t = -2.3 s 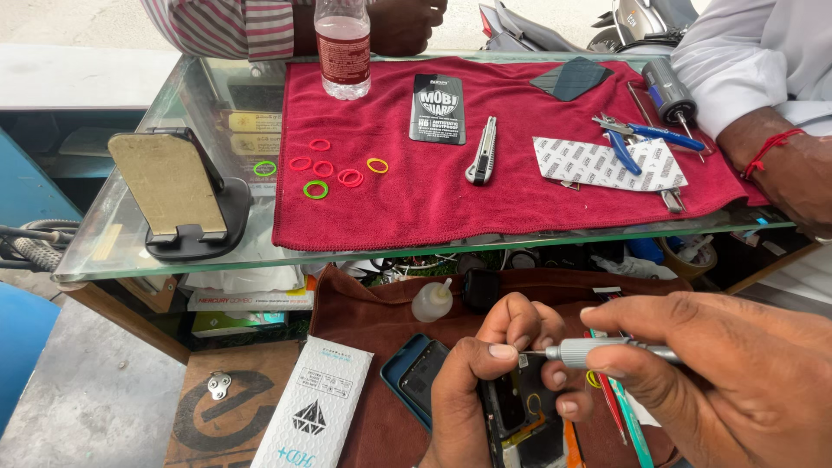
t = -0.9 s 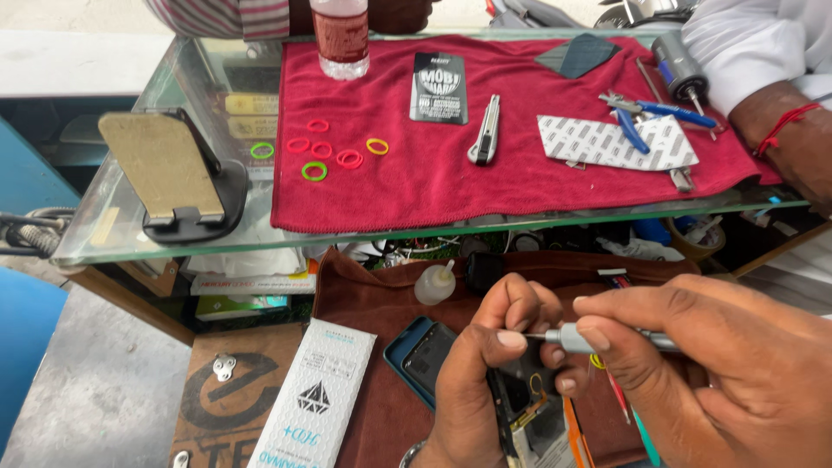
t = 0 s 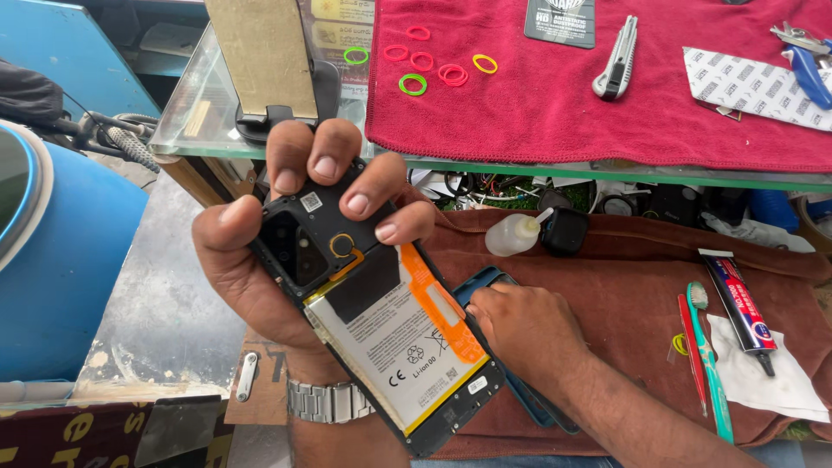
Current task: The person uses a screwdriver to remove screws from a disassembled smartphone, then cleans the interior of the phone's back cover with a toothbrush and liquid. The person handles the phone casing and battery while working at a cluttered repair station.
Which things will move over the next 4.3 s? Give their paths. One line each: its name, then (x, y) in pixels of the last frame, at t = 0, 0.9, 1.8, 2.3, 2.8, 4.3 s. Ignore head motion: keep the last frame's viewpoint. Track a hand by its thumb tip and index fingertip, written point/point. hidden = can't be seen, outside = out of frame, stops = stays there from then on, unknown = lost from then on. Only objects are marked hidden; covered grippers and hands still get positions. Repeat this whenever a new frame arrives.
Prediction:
disassembled black smartphone: (377, 309) (440, 310) (618, 374) (620, 374) (620, 373) (648, 380)
silver precision screwdriver: hidden hidden (767, 381) (700, 380) (709, 379) (807, 329)
left hand: (241, 218)/(289, 227) (356, 197)/(386, 201) (560, 242)/(591, 217) (566, 246)/(589, 231) (558, 249)/(597, 226) (590, 269)/(624, 231)
right hand: (471, 314)/(481, 314) (531, 361)/(521, 346) (655, 353)/(654, 326) (642, 364)/(617, 323) (641, 357)/(620, 318) (725, 335)/outside

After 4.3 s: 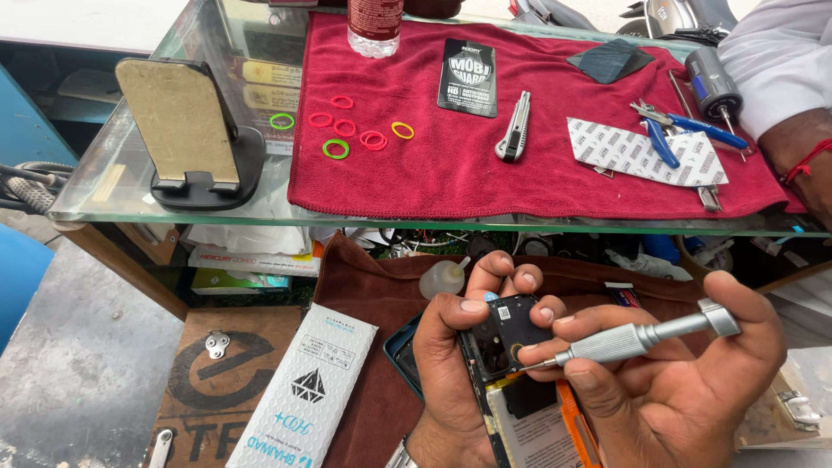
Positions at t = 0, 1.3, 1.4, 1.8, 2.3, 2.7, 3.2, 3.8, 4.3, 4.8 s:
disassembled black smartphone: (526, 396) (539, 402) (537, 402) (531, 395) (533, 403) (521, 394) (521, 398) (517, 398) (428, 337) (427, 341)
silver precision screwdriver: (630, 341) (628, 389) (620, 389) (618, 393) (611, 394) (606, 398) (610, 398) (625, 392) hidden hidden
left hand: (477, 303)/(504, 269) (506, 312)/(527, 263) (504, 315)/(526, 263) (500, 316)/(514, 259) (504, 331)/(521, 266) (498, 319)/(510, 252) (507, 348)/(511, 252) (511, 359)/(508, 249) (331, 288)/(326, 233) (303, 287)/(302, 225)
right hand: (576, 351)/(704, 277) (649, 392)/(642, 335) (632, 403)/(613, 341) (617, 413)/(610, 354) (628, 418)/(606, 368) (615, 418)/(598, 361) (615, 389)/(619, 362) (628, 367)/(634, 342) (602, 446)/(602, 410) (509, 432)/(501, 402)

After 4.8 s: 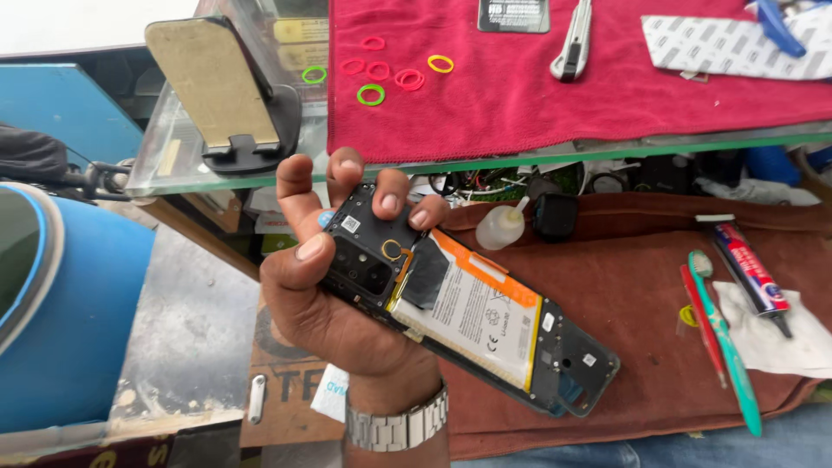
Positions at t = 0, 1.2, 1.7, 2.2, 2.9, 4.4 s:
disassembled black smartphone: (455, 299) (312, 289) (334, 295) (363, 315) (403, 329) (474, 247)
left hand: (310, 251)/(305, 185) (150, 287)/(153, 238) (161, 274)/(174, 223) (202, 257)/(219, 188) (256, 249)/(280, 174) (397, 244)/(473, 161)
right hand: (564, 389)/(554, 358) (483, 328)/(489, 327) (470, 323)/(469, 311) (545, 336)/(550, 348) (551, 414)/(561, 393) (660, 283)/(698, 257)

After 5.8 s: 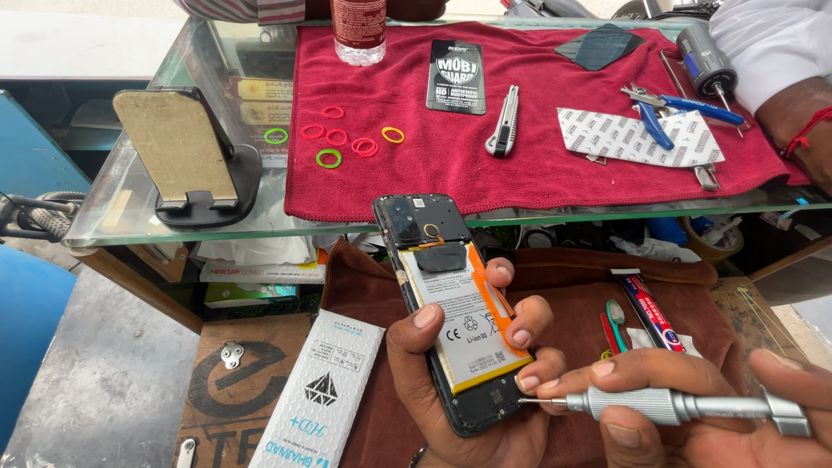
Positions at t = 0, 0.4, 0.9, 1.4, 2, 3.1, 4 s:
disassembled black smartphone: (455, 315) (467, 312) (461, 307) (463, 305) (448, 302) (592, 319) (193, 284)
silver precision screwdriver: (663, 406) (646, 425) (626, 427) (606, 433) (603, 432) hidden hidden
left hand: (424, 312)/(499, 278) (457, 333)/(497, 253) (456, 334)/(507, 268) (450, 328)/(508, 270) (441, 334)/(503, 274) (575, 398)/(430, 227) (136, 324)/(207, 226)
right hand: (664, 373)/(636, 340) (689, 416)/(673, 345) (674, 451)/(645, 389) (641, 463)/(625, 409) outside/(634, 431) (617, 384)/(608, 356) (428, 366)/(426, 362)

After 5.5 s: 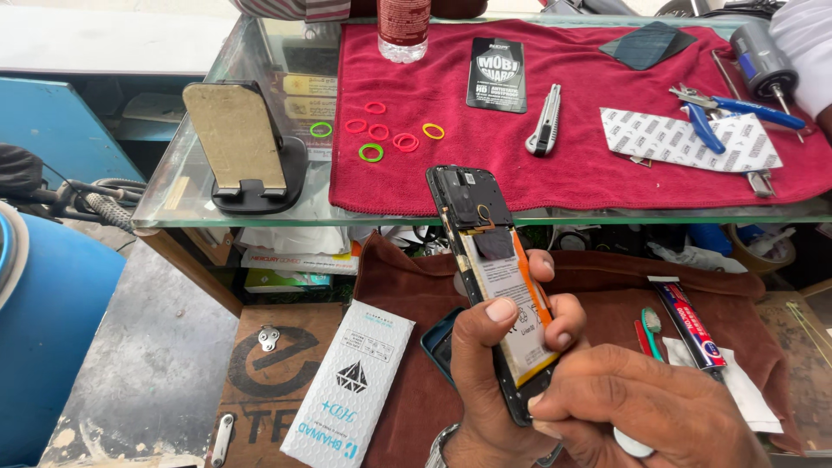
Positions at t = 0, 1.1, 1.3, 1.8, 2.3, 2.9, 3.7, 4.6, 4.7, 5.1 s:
disassembled black smartphone: (501, 292) (463, 291) (446, 297) (462, 297) (486, 296) (500, 305) (499, 300) (518, 302) (517, 303) (507, 295)
silver precision screwdriver: (633, 441) (638, 453) (640, 432) (644, 391) (664, 344) (669, 408) (669, 420) (657, 434) (665, 427) (643, 429)
left hand: (497, 300)/(545, 271) (494, 323)/(464, 252) (470, 316)/(475, 263) (429, 309)/(474, 257) (440, 314)/(509, 244) (483, 317)/(548, 292) (498, 311)/(544, 276) (536, 326)/(555, 282) (528, 320)/(559, 283) (517, 312)/(548, 280)
right hand: (551, 432)/(545, 402) (553, 432)/(543, 395) (539, 434)/(536, 400) (607, 394)/(632, 331) (645, 360)/(708, 300) (687, 380)/(592, 355) (736, 391)/(690, 378) (685, 437)/(650, 367) (696, 443)/(660, 349) (674, 449)/(636, 368)

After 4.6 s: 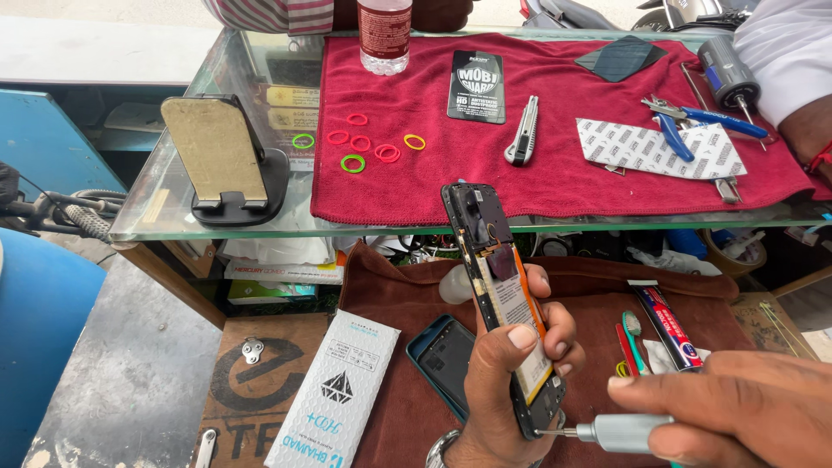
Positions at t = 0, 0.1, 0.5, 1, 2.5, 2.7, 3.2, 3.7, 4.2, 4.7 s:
disassembled black smartphone: (502, 307) (501, 308) (492, 301) (498, 303) (498, 293) (497, 295) (572, 300) stops
silver precision screwdriver: (637, 433) (644, 425) (624, 428) (627, 425) (589, 430) (604, 439) (673, 382) (686, 374) (676, 388) (677, 386)
left hand: (519, 330)/(537, 287) (512, 324)/(541, 289) (501, 316)/(531, 285) (507, 319)/(532, 287) (506, 315)/(534, 284) (511, 327)/(528, 285) (643, 359)/(533, 232) (676, 361)/(538, 231) (667, 360)/(527, 232) (676, 359)/(533, 232)
right hand: (664, 435)/(629, 367) (674, 440)/(638, 350) (653, 446)/(616, 369) (639, 450)/(602, 376) outside/(597, 413) (633, 456)/(614, 417) (643, 341)/(619, 300) (630, 334)/(610, 308) (629, 336)/(610, 310) (636, 337)/(616, 309)

